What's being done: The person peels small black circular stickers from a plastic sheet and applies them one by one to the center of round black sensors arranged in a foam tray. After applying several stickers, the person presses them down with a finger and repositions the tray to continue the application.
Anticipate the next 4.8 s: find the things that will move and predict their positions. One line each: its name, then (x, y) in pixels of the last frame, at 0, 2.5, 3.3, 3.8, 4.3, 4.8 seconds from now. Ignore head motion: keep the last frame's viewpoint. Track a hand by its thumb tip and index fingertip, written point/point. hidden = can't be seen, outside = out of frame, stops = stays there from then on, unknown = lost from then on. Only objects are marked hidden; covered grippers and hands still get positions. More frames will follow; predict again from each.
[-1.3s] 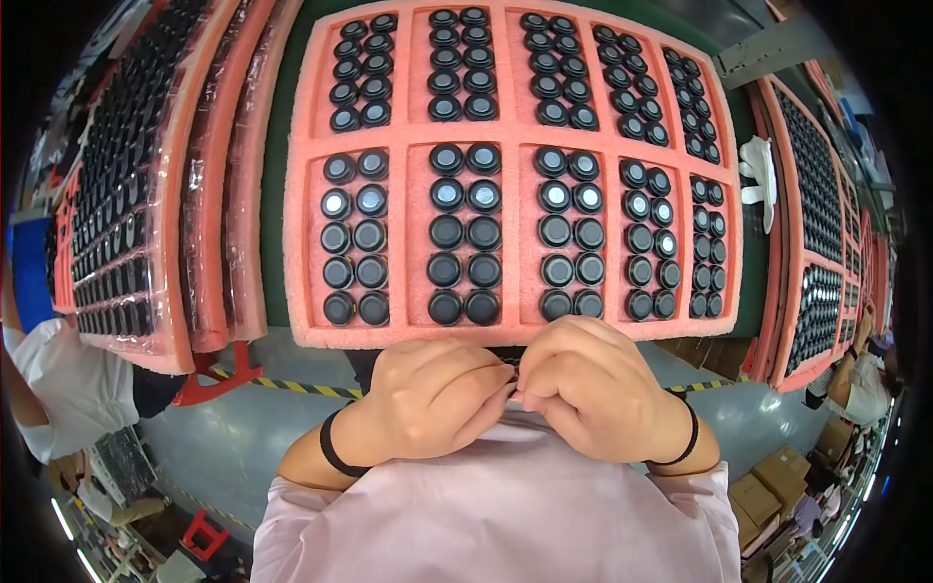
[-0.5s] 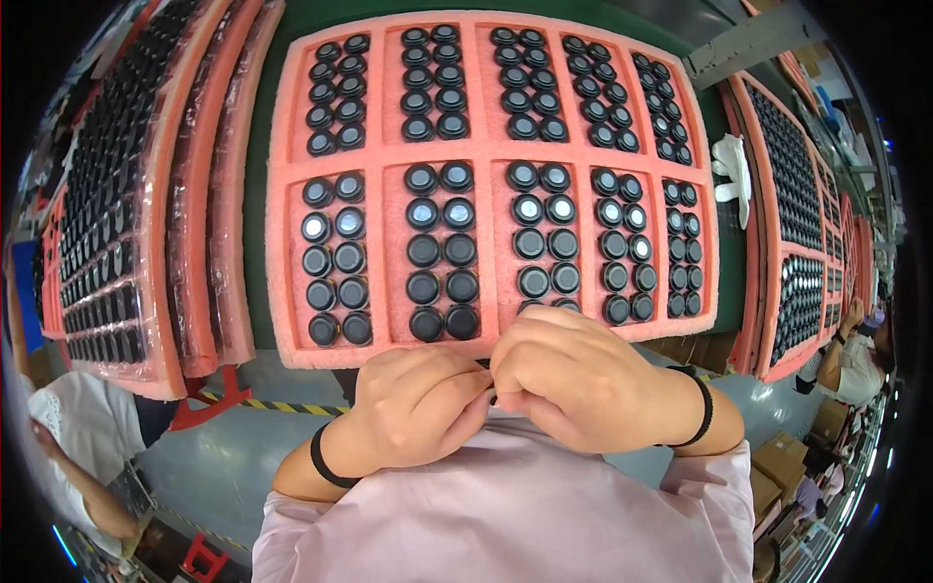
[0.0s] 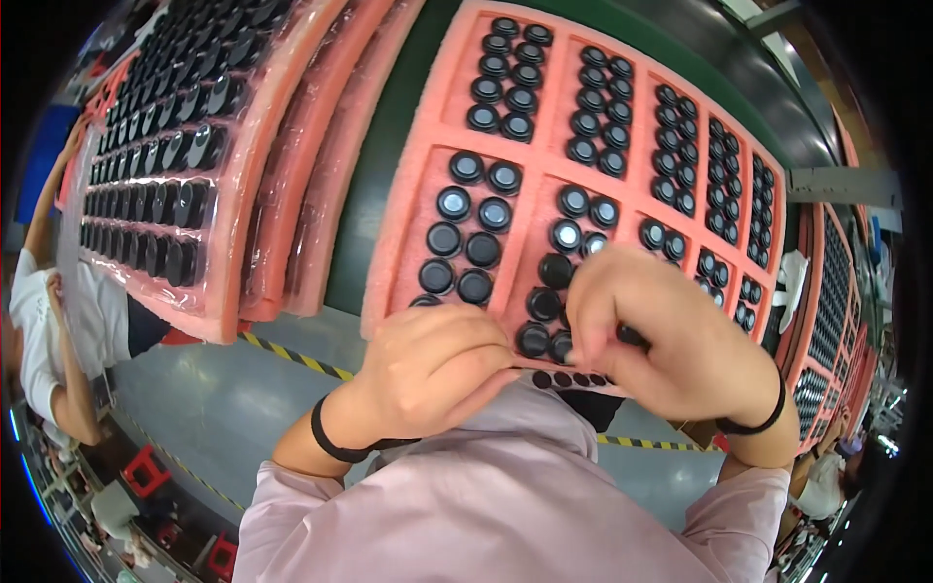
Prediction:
clear plastic sheet of black round stickers: (569, 380) (518, 340) (504, 343) (516, 347) (517, 347) (516, 332)
small black round sticker: (567, 357) (452, 202) stops
left hand: (500, 368)/(498, 359) (469, 319)/(453, 304) (485, 327)/(481, 302) (488, 315)/(493, 299) (489, 316)/(491, 300) (479, 306)/(483, 288)
right hand: (587, 344)/(594, 346) (471, 198)/(468, 174) (510, 345)/(515, 301) (520, 339)/(532, 303) (518, 335)/(530, 302) (532, 308)/(544, 277)

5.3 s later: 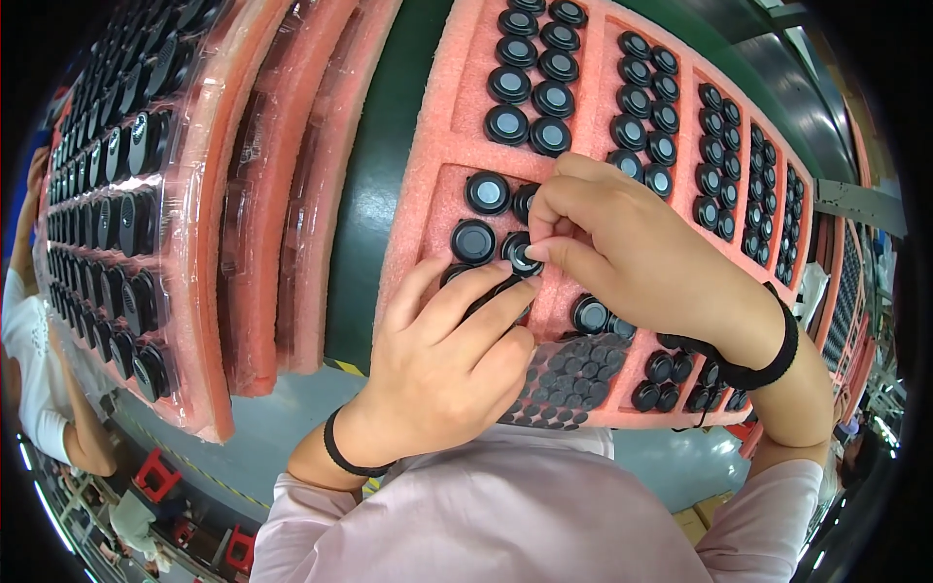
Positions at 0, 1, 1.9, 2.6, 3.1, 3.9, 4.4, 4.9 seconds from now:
clear plastic sheet of black round stickers: (566, 380) (564, 381) (575, 419) (578, 422) (579, 422) (594, 404) stops
small black round sticker: hidden hidden hidden hidden (582, 401) (602, 270) stops
left hand: (513, 353)/(512, 344) (510, 351)/(511, 345) (549, 402)/(556, 388) (551, 401)/(564, 393) (561, 402)/(562, 395) (566, 391)/(566, 370) stops
right hand: (547, 248)/(555, 232) (541, 243)/(546, 229) (590, 415)/(585, 389) (585, 413)/(597, 400) (581, 415)/(601, 395) (616, 267)/(629, 255) (608, 269)/(621, 255) (610, 260)/(624, 249)

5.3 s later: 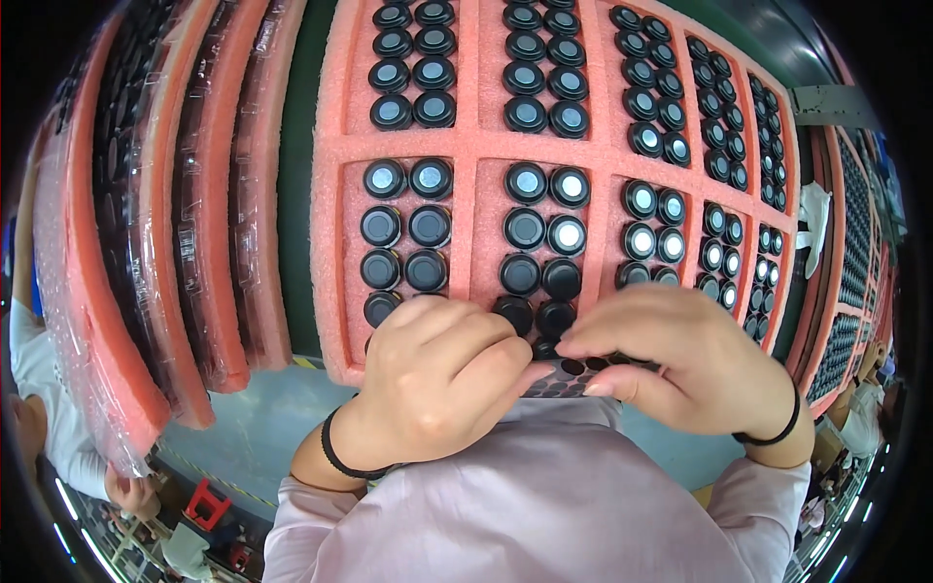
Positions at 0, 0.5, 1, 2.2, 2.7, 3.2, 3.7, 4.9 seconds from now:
clear plastic sheet of black round stickers: (569, 377) (575, 398) (582, 400) (589, 397) (591, 387) (591, 369) (588, 363) (609, 374)
small black round sticker: hidden hidden (592, 400) (601, 396) (604, 390) (579, 239) (564, 234) (567, 233)
left hand: (533, 377)/(511, 355) (557, 415)/(553, 376) (558, 403)/(566, 383) (579, 406)/(570, 382) (582, 398)/(567, 364) (567, 358)/(562, 323) (561, 351)/(548, 322) (569, 366)/(570, 342)
right hand: (588, 377)/(584, 348) (592, 410)/(591, 374) (607, 389)/(613, 403) (618, 388)/(629, 404) (614, 381)/(636, 393) (599, 239)/(600, 215) (578, 226)/(576, 203) (645, 334)/(658, 306)

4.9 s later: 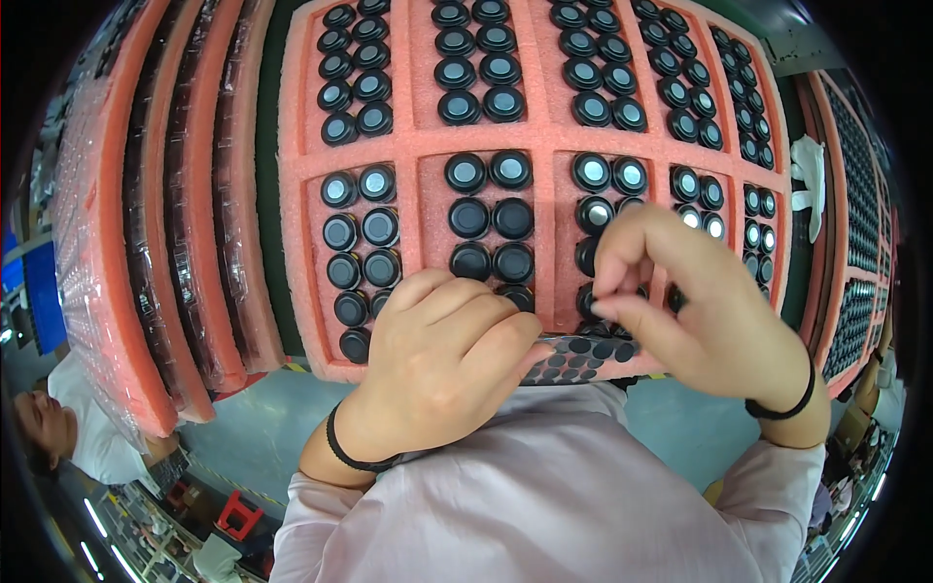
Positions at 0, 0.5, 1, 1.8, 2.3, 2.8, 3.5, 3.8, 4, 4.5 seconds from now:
clear plastic sheet of black round stickers: (576, 359) (595, 368) (598, 374) (610, 377) (614, 368) (611, 350) (605, 348) (606, 349) (606, 349) (615, 346)
small black round sticker: hidden (606, 364) (608, 371) (615, 374) (622, 372) (606, 217) (591, 216) (591, 216) (590, 216) (597, 211)
left hand: (535, 352)/(527, 327) (561, 378)/(571, 353) (578, 391)/(577, 349) (590, 385)/(590, 357) (593, 376)/(589, 349) (580, 340)/(588, 310) (567, 341)/(572, 309) (569, 339)/(575, 308) (570, 339)/(576, 308) (577, 337)/(586, 307)
right hand: (608, 313)/(611, 281) (614, 362)/(629, 363) (614, 369)/(635, 369) (629, 375)/(641, 379) (639, 359)/(654, 372) (624, 218)/(628, 196) (603, 208)/(600, 185) (600, 207)/(600, 185) (599, 209)/(598, 187) (650, 249)/(657, 228)

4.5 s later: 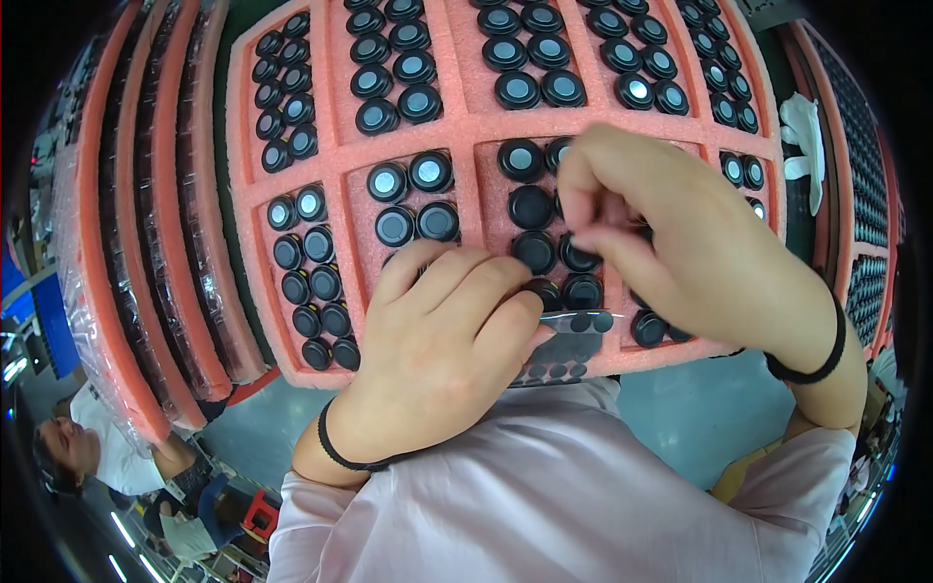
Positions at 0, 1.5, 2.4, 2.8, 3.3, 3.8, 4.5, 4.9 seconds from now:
clear plastic sheet of black round stickers: (566, 347) (574, 338) (589, 347) (590, 346) (590, 345) (586, 339) (589, 345) (599, 350)
small black round sticker: hidden (615, 278) (575, 203) stops
left hand: (526, 337)/(526, 308) (540, 319)/(539, 297) (557, 329)/(561, 305) unknown
right hand: (597, 239)/(594, 216) (634, 269)/(652, 253) (589, 195)/(586, 171) (586, 197)/(586, 173) (591, 182)/(588, 162) (665, 256)/(638, 223) (635, 280)/(608, 228) (651, 283)/(632, 249)

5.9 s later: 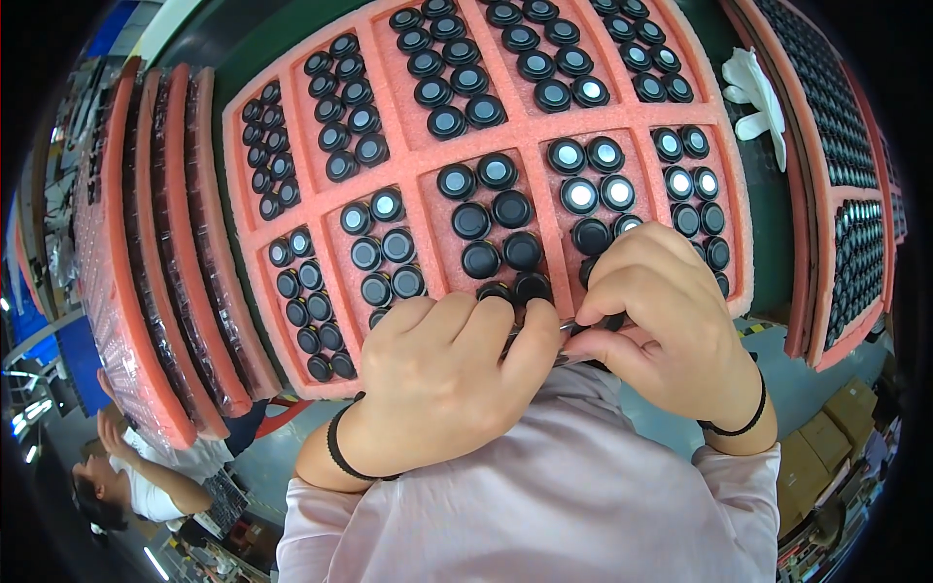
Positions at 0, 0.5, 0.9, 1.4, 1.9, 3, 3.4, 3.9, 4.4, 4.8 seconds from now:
clear plastic sheet of black round stickers: (571, 341) (580, 343) (580, 342) (583, 339) (607, 325) (601, 325) (600, 327) (605, 330) (563, 350) (524, 384)
small black round sticker: hidden (581, 328) (583, 327) (589, 326) (610, 212) (576, 199) stops
left hand: (528, 337)/(528, 306) (520, 341)/(536, 317) (523, 339)/(534, 315) (533, 334)/(540, 308) (561, 325)/(568, 301) (565, 311)/(565, 295) (566, 309)/(566, 296) (568, 320)/(572, 301) (531, 373)/(518, 319) (468, 403)/(443, 357)
right hand: (570, 352)/(597, 313) (572, 359)/(605, 324) (573, 355)/(607, 323) (581, 341)/(604, 320) (622, 225)/(636, 202) (595, 186)/(595, 178) (590, 182)/(589, 164) (644, 284)/(642, 262) (614, 335)/(591, 321) (611, 370)/(588, 363)

